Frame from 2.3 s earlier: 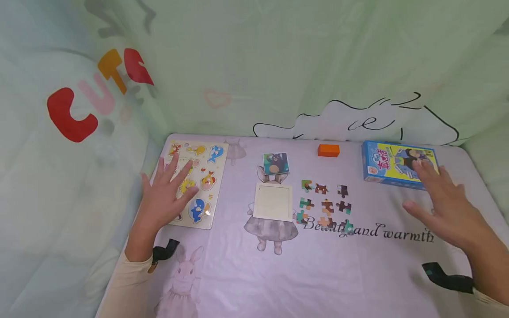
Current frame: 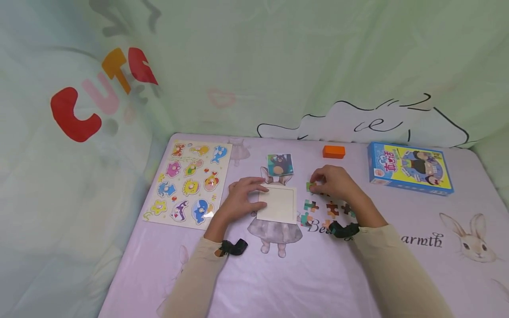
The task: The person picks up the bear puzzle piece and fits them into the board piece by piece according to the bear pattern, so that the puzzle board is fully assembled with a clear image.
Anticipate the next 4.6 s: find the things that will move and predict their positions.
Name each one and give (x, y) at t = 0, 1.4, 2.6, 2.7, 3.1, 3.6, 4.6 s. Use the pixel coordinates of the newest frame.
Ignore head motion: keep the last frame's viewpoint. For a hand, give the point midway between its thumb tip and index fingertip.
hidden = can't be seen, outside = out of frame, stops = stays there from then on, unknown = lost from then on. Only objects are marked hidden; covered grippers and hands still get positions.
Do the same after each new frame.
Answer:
green corner jigsaw piece: (311, 187) (311, 186) (275, 194) (273, 194) (269, 194) stops
right hand: (322, 186) (322, 184) (289, 190) (288, 189) (283, 190) (281, 191) (282, 197)

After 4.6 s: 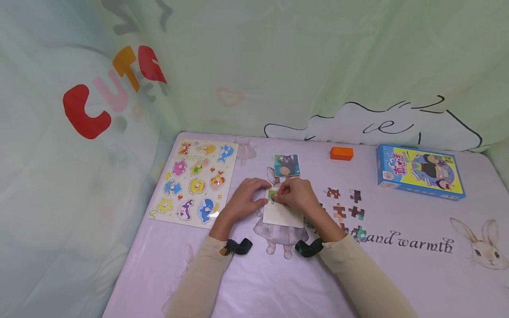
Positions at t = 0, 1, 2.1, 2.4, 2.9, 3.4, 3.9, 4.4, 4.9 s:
right hand: (289, 198) (290, 198) (292, 195) (304, 187) (333, 182) (342, 188) (344, 192) stops

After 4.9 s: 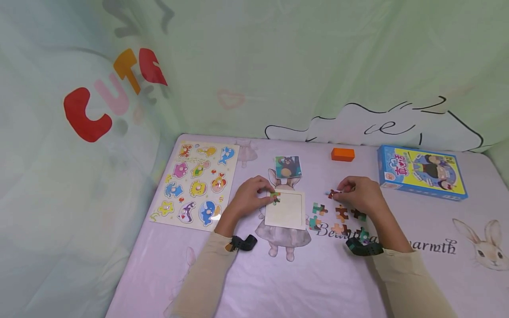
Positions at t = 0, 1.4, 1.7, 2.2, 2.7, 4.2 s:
brown bear-face jigsaw piece: (333, 194) (298, 199) (292, 199) (286, 199) stops
right hand: (346, 194) (313, 196) (307, 197) stops

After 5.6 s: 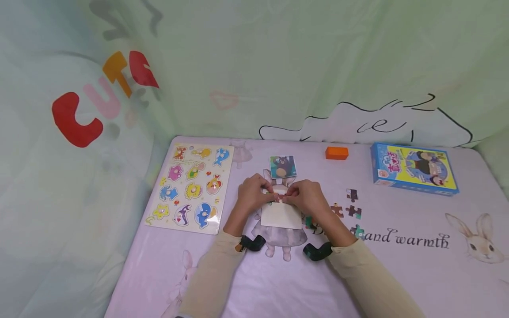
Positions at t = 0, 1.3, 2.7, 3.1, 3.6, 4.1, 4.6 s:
right hand: (297, 198) (297, 199) (355, 188) (363, 193) stops

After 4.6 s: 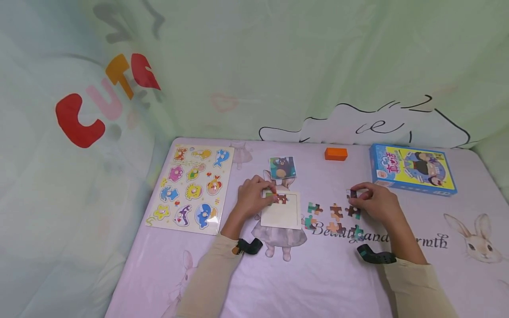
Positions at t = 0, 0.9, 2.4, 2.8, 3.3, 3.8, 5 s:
dark corner jigsaw piece: (352, 194) (353, 194) (343, 196) (322, 196) (302, 198) (300, 200) (296, 199)
right hand: (362, 195) (362, 196) (354, 190) (335, 192) (315, 195) (312, 197) (309, 195)

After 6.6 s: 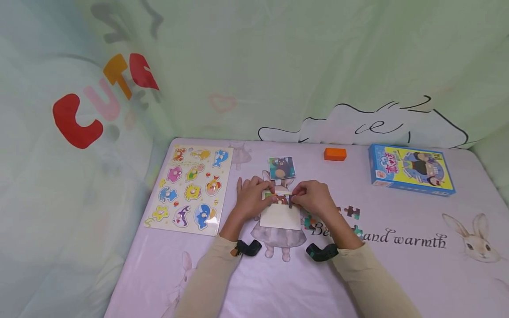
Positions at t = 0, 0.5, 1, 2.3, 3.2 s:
left hand: (286, 195) (286, 195) (286, 195) (299, 198) (299, 199)

